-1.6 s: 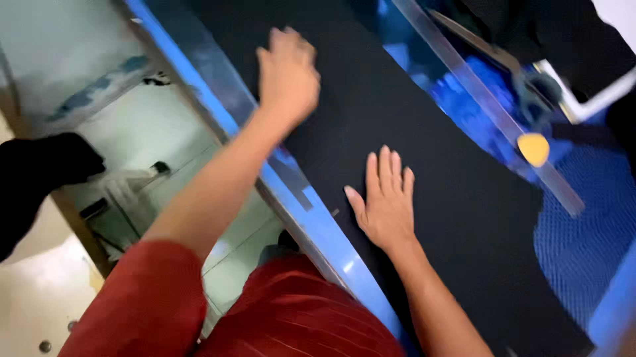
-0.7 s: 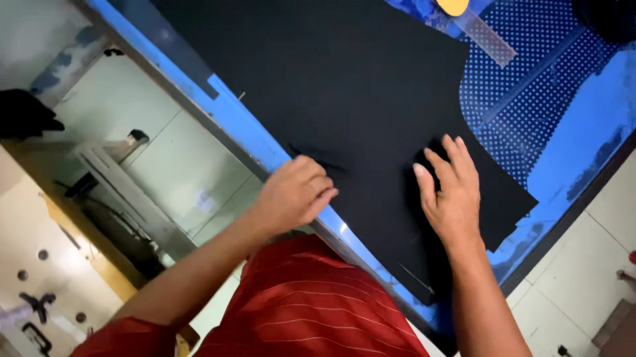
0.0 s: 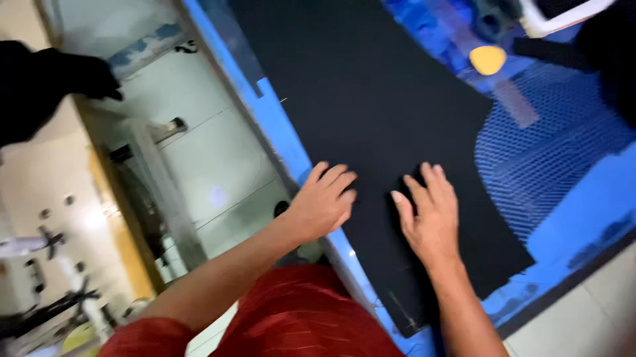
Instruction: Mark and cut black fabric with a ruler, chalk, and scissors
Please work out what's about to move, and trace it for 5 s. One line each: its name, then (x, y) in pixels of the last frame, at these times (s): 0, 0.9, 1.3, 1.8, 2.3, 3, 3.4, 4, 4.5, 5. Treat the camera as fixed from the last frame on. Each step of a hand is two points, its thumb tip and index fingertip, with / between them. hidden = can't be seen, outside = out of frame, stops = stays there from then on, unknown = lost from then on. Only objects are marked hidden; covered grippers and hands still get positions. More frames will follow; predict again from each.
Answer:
clear plastic ruler: (457, 30) (455, 31) (469, 49) (438, 103) (352, 61) (321, 116) (292, 102) (284, 90) (283, 86) (286, 66)
yellow tailor's chalk: (487, 60) (478, 58) (508, 88) (450, 263) (257, 149) (247, 138) (298, 212) (306, 214) (303, 196) (299, 210)
left hand: (353, 201)/(350, 193) (350, 186)/(352, 182) (408, 175)/(411, 162) (397, 180)/(400, 173) (367, 82)/(404, 52) (335, 146)/(349, 155) (307, 137)/(321, 156) (300, 124)/(315, 144) (299, 124)/(314, 144) (306, 118)/(322, 137)
right hand: (395, 193)/(407, 176) (463, 64)/(496, 41) (496, 96)/(524, 106) (457, 269)/(457, 287) (269, 157)/(273, 159) (249, 145)/(249, 148) (295, 225)/(303, 245) (305, 229)/(314, 245) (304, 208)/(314, 225) (290, 222)/(309, 247)

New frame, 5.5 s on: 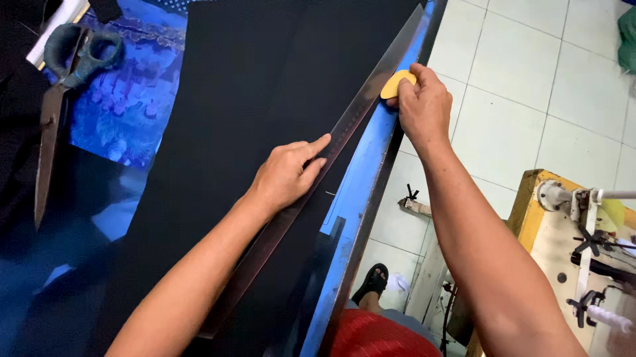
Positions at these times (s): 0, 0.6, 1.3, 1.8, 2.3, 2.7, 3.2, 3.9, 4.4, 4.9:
clear plastic ruler: (316, 171) (314, 172) (309, 198) (298, 218) (280, 262) (283, 262) (265, 292) (253, 283) (111, 208) (190, 126)
yellow tailor's chalk: (397, 84) (376, 113) (368, 129) (348, 164) (333, 195) (310, 254) (302, 271) outside (311, 319) (366, 16)
left hand: (319, 159)/(327, 135) (316, 165)/(323, 144) (307, 197)/(311, 174) (297, 222)/(300, 198) (277, 276)/(280, 248) (276, 277)/(279, 253) (246, 340)/(252, 313) (231, 344)/(232, 315) (120, 260)/(103, 251) (302, 211)/(292, 203)
right hand: (411, 85)/(409, 67) (384, 111)/(384, 97) (373, 125)/(371, 112) (355, 157)/(354, 144) (345, 190)/(337, 172) (318, 246)/(318, 224) (310, 260)/(308, 243) outside (318, 311)/(304, 292) (373, 8)/(383, 20)

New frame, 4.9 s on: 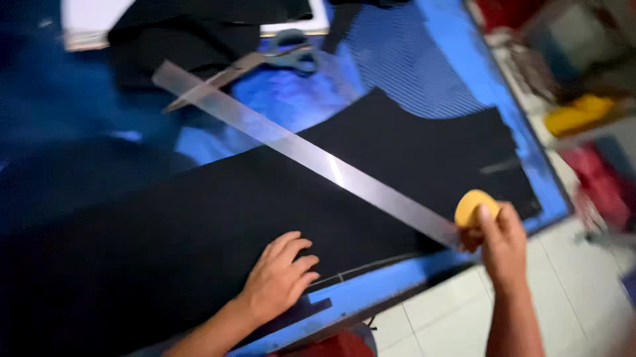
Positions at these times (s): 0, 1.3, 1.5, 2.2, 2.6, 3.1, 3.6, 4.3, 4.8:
clear plastic ruler: (310, 156) (228, 168) (228, 168) (228, 168) (228, 168) (228, 168) (228, 168) (228, 168) hidden
yellow tailor's chalk: (475, 209) (408, 202) (398, 200) (368, 193) (352, 189) stops
large blue-handled scissors: (253, 61) (253, 61) (253, 61) (253, 61) (253, 61) (253, 61) (253, 61) (275, 59) (469, 189)
black fabric trouser panel: (308, 203) (328, 200) (326, 200) (312, 204) (325, 207) stops
left hand: (315, 274)/(315, 261) (330, 210)/(321, 212) (322, 179)/(312, 182) (237, 258)/(215, 248) (333, 237)/(306, 214) (354, 233)/(327, 212) (411, 272)/(402, 266) (390, 307)/(382, 304) (471, 254)/(469, 251)
right hand: (483, 208)/(482, 218) (377, 177)/(385, 192) (372, 198)/(372, 176) (320, 190)/(334, 182) (359, 238)/(358, 235) (517, 176)/(522, 169) (340, 113)/(330, 103) (323, 96)/(321, 75) (526, 177)/(515, 194)

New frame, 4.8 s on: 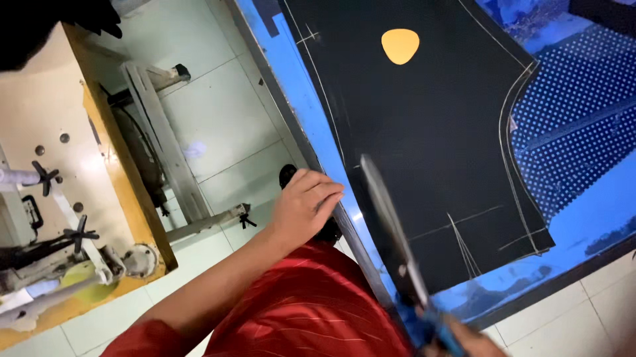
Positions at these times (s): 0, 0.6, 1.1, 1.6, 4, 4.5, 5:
large blue-handled scissors: (411, 283) (405, 303) (380, 272) (384, 270) hidden (368, 201) (379, 215)
left hand: (340, 192)/(343, 187) (330, 175)/(331, 171) (336, 164)/(339, 168) (339, 163)/(342, 166) (328, 156)/(335, 160) (326, 136)/(326, 134) (316, 99)/(320, 105)
right hand: (450, 298)/(421, 295) (392, 327)/(388, 327) (393, 347)/(391, 315) (405, 335)/(409, 324) unknown

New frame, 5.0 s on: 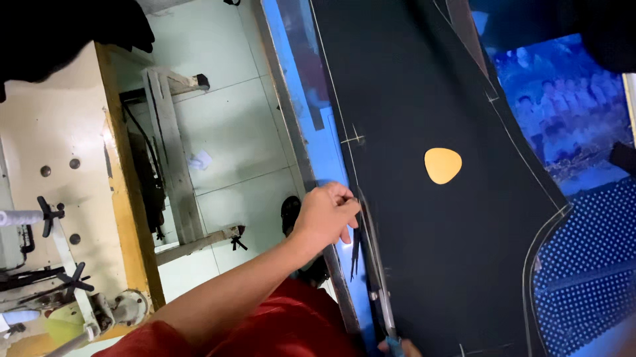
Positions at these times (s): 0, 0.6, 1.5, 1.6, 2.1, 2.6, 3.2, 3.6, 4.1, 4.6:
large blue-handled scissors: (383, 296) (381, 269) (368, 188) (367, 186) (364, 165) (361, 151) (350, 118) (342, 85) (338, 72) (333, 52)
thin black fabric offcut strip: (355, 248) (356, 233) (353, 218) (351, 219) (351, 206) (349, 203) (347, 183) (345, 171) (346, 171) (344, 159)
left hand: (352, 205)/(354, 206) (347, 204)/(353, 208) (349, 204)/(352, 210) (350, 203)/(352, 210) (351, 204)/(352, 211) (354, 207)/(353, 213) (355, 208)/(355, 213) (356, 210)/(354, 215) (357, 210)/(355, 215) (355, 216)/(353, 220)
right hand: (383, 334)/(384, 338) (394, 312)/(382, 319) (375, 256)/(365, 240) (379, 251)/(366, 237) (377, 232)/(362, 220) (379, 214)/(362, 209) (369, 181)/(353, 176) (357, 149)/(341, 141) (352, 133)/(340, 131) (355, 116)/(353, 117)

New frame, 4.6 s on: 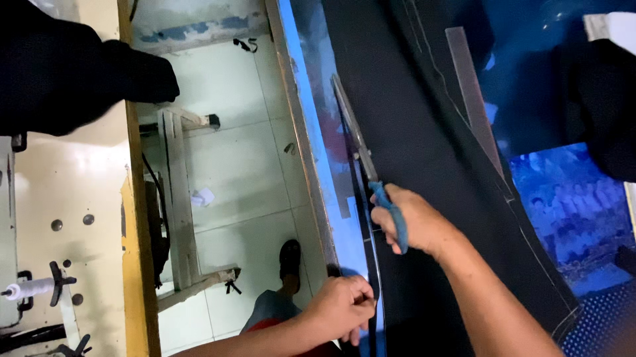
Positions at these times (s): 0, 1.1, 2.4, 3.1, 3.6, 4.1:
clear plastic ruler: (480, 125) (480, 125) (480, 125) (480, 125) (483, 119) (525, 102)
large blue-handled scissors: (364, 157) outside (627, 345) (592, 244) stops
black fabric trouser panel: (452, 208) (452, 208) (438, 219) (445, 215) (467, 224) (474, 222)
thin black fabric offcut strip: (371, 263) (232, 299) hidden hidden hidden hidden
left hand: (373, 309)/(371, 314) outside (446, 117)/(456, 104) (484, 110)/(488, 106) (470, 95)/(481, 84) outside
right hand: (382, 221)/(379, 218) outside outside (534, 223)/(541, 210) (542, 281)/(559, 283) (595, 331)/outside

